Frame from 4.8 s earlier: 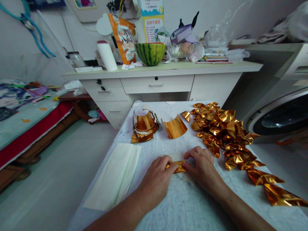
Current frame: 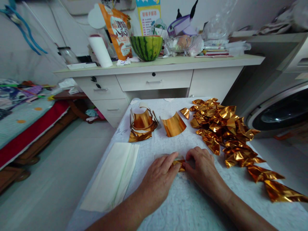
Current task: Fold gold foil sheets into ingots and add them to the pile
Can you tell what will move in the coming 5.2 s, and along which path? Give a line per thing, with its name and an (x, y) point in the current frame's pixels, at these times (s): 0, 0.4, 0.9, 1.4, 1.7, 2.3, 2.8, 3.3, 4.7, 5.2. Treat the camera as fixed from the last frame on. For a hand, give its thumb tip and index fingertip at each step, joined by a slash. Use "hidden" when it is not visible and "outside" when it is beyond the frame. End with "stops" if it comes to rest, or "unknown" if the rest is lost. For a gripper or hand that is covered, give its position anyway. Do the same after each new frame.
gold foil sheet: (180, 164) (180, 165) (177, 163) (170, 166) (169, 166) (169, 166) (173, 166) (175, 162) (178, 162) (178, 162)
left hand: (169, 171)/(180, 165) (170, 171)/(180, 166) (176, 175)/(179, 172) (162, 167)/(163, 160) (161, 165)/(162, 170) (159, 169)/(157, 174) (169, 173)/(173, 173) (172, 176)/(177, 173) (173, 176)/(179, 170) (173, 178)/(181, 169)
right hand: (186, 163)/(187, 162) (184, 162)/(183, 162) (182, 163)/(177, 169) (180, 164)/(178, 167) (180, 164)/(178, 168) (178, 165)/(178, 167) (175, 167)/(178, 166) (177, 167)/(183, 149) (180, 166)/(185, 161) (182, 167)/(185, 162)

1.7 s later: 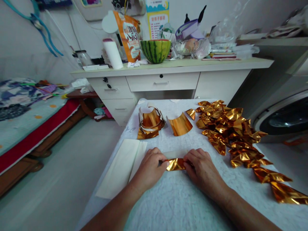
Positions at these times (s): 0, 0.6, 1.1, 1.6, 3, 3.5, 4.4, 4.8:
gold foil sheet: (175, 164) (175, 164) (179, 164) (181, 160) (183, 160) (184, 160) (184, 164) (180, 161)
left hand: (167, 162)/(168, 167) (165, 165)/(163, 170) (175, 170)/(179, 170) (178, 173)/(182, 170) (179, 173)/(184, 167) (178, 174)/(187, 167) (180, 173)/(187, 167) (178, 180)/(183, 169)
right hand: (186, 162)/(184, 166) (183, 163)/(184, 165) (181, 165)/(184, 164) (182, 165)/(189, 148) (185, 164)/(191, 160) (187, 165)/(190, 161) (189, 162)/(185, 165) (186, 164)/(183, 164)

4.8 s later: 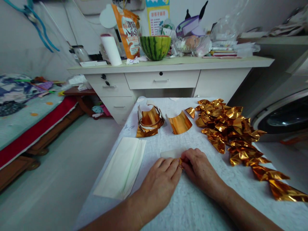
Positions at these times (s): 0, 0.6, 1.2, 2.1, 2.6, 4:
left hand: (177, 178)/(182, 168) (156, 186)/(166, 173) (155, 185)/(166, 173) (173, 169)/(174, 168) (172, 162)/(173, 164) (172, 154)/(177, 151)
right hand: (185, 163)/(182, 163) (173, 166)/(182, 162) (190, 161)/(190, 152) (192, 164)/(185, 163) (190, 159)/(188, 162) (191, 160)/(191, 161)

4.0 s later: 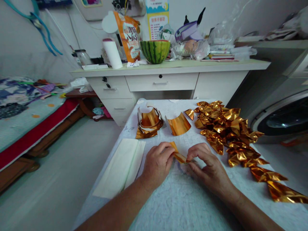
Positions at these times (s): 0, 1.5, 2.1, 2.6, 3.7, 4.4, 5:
left hand: (171, 155)/(176, 152) (178, 168)/(181, 167) (176, 169)/(178, 170) (176, 165)/(177, 169) (177, 164)/(174, 165) (172, 165)/(174, 165) (171, 166)/(174, 165)
right hand: (190, 160)/(189, 162) (187, 168)/(184, 171) (185, 169)/(185, 173) (186, 168)/(185, 172) (185, 166)/(185, 169) (180, 165)/(181, 165) (187, 166)/(180, 153)

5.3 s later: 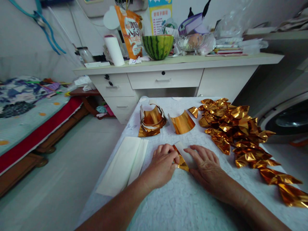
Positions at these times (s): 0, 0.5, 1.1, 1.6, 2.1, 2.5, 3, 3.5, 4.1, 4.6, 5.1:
gold foil sheet: (181, 159) (181, 157) (181, 151) (186, 151) (187, 152) (186, 154) (185, 159) (185, 160) (184, 159) (182, 159) (181, 159)
left hand: (174, 165)/(178, 164) (173, 164)/(176, 138) (173, 155)/(172, 140) (176, 155)/(169, 137) (174, 163)/(183, 158) (176, 162)/(179, 162) (184, 175)/(182, 180) (185, 178)/(188, 181) (181, 172)/(183, 176) (179, 173)/(179, 176) (177, 171)/(177, 174)
right hand: (194, 167)/(184, 152) (188, 169)/(188, 150) (193, 158)/(198, 138) (193, 153)/(191, 154) (196, 151)/(201, 151) (195, 153)/(196, 154) (192, 157)/(189, 160) (191, 162)/(184, 164) (191, 178)/(185, 173) (189, 170)/(187, 174) (186, 168)/(187, 171)

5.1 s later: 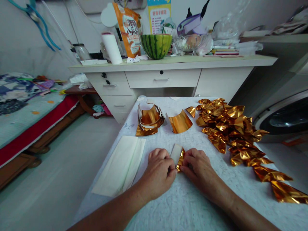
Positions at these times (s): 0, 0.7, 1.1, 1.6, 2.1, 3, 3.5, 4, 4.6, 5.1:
left hand: (174, 170)/(174, 173) (174, 169)/(175, 171) (172, 171)/(174, 174) (175, 171)/(174, 173) (173, 173)/(177, 167) (175, 173)/(179, 168) (174, 174)/(179, 168) (178, 173)/(180, 169) (176, 170)/(178, 159) (176, 169)/(171, 142)
right hand: (183, 167)/(184, 170) (183, 167)/(184, 171) (183, 166)/(184, 171) (183, 167)/(184, 170) (183, 167)/(184, 170) (181, 166)/(182, 162) (189, 167)/(179, 157) (191, 156)/(189, 157) (186, 154)/(186, 153) (185, 155)/(186, 158)

